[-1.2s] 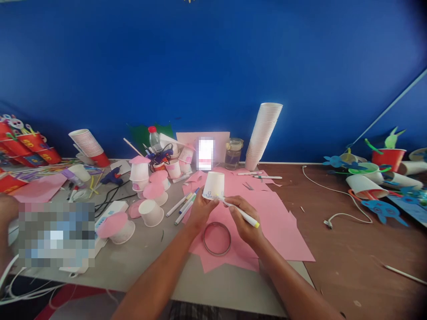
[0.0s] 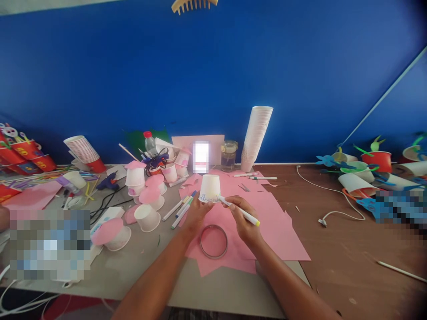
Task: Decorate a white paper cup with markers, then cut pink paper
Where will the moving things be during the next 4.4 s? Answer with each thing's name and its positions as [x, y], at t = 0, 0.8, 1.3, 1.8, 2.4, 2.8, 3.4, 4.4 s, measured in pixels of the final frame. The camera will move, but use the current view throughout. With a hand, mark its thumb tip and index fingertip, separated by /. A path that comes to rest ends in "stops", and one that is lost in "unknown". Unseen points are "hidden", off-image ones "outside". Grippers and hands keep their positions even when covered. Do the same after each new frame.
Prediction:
white paper cup with drawings: [210, 188] [208, 188] [206, 189] [206, 189] [206, 190] [206, 190] hidden [212, 198]
white marker with yellow end: [240, 211] [245, 202] [234, 202] [241, 201] [240, 199] [238, 200] [235, 199] [243, 196]
large pink paper sheet: [276, 229] [280, 221] [267, 226] [276, 223] stops
right hand: [231, 204]/[225, 202] [237, 198]/[234, 188] [229, 207]/[222, 194] [234, 200]/[231, 189] [233, 202]/[230, 190] [231, 204]/[229, 192] [232, 205]/[226, 194] [236, 199]/[234, 187]

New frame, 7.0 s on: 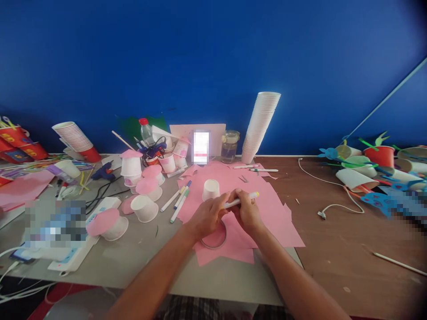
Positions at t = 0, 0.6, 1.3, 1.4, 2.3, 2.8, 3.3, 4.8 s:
white marker with yellow end: [240, 201] [254, 185] [234, 199] stops
yellow marker cap: hidden [244, 178] [235, 186] stops
white marker with green tip: [179, 206] hidden hidden hidden [219, 213] [224, 237] [203, 194] [203, 190]
green marker cap: [187, 191] [189, 193] [191, 195] [191, 195] [225, 193] [255, 186] [233, 193] [220, 201]
left hand: [225, 211]/[230, 194] [191, 187]/[191, 185] [188, 197]/[186, 197] [187, 197]/[187, 198] [225, 199]/[226, 203] [236, 212]/[235, 225] [197, 182]/[199, 183] [196, 180]/[195, 181]
right hand: [235, 190]/[232, 203] [249, 183]/[246, 180] [240, 196]/[233, 187] [241, 194]/[235, 185] [224, 194]/[218, 194] [254, 179]/[249, 188] [229, 194]/[230, 193] [222, 204]/[218, 202]

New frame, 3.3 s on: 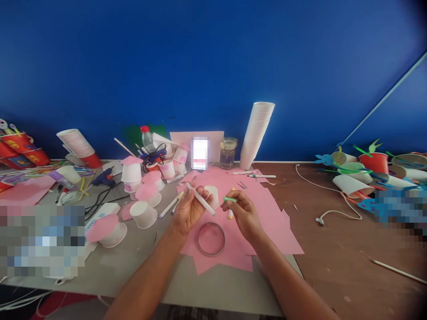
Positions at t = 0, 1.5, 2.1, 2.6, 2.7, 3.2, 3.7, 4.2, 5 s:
white marker with green tip: [202, 200] [201, 196] [214, 205] [248, 194] [249, 194] [255, 191] [254, 202] [246, 209] [244, 210]
green marker cap: [230, 199] [218, 207] [233, 218] [261, 207] [266, 206] [277, 200] [276, 217] [269, 218] [264, 219]
left hand: [196, 188]/[198, 189] [195, 187]/[194, 187] [202, 193]/[205, 192] [204, 194]/[197, 184] [211, 202]/[200, 184] [214, 211]/[208, 189] [215, 205]/[214, 192] stops
right hand: [227, 200]/[228, 199] [220, 210]/[217, 209] [217, 216]/[219, 196] [245, 193]/[248, 191] [247, 192]/[249, 192] [257, 185]/[255, 192] [245, 193]/[238, 191] [229, 202]/[229, 204] [226, 203]/[228, 205]

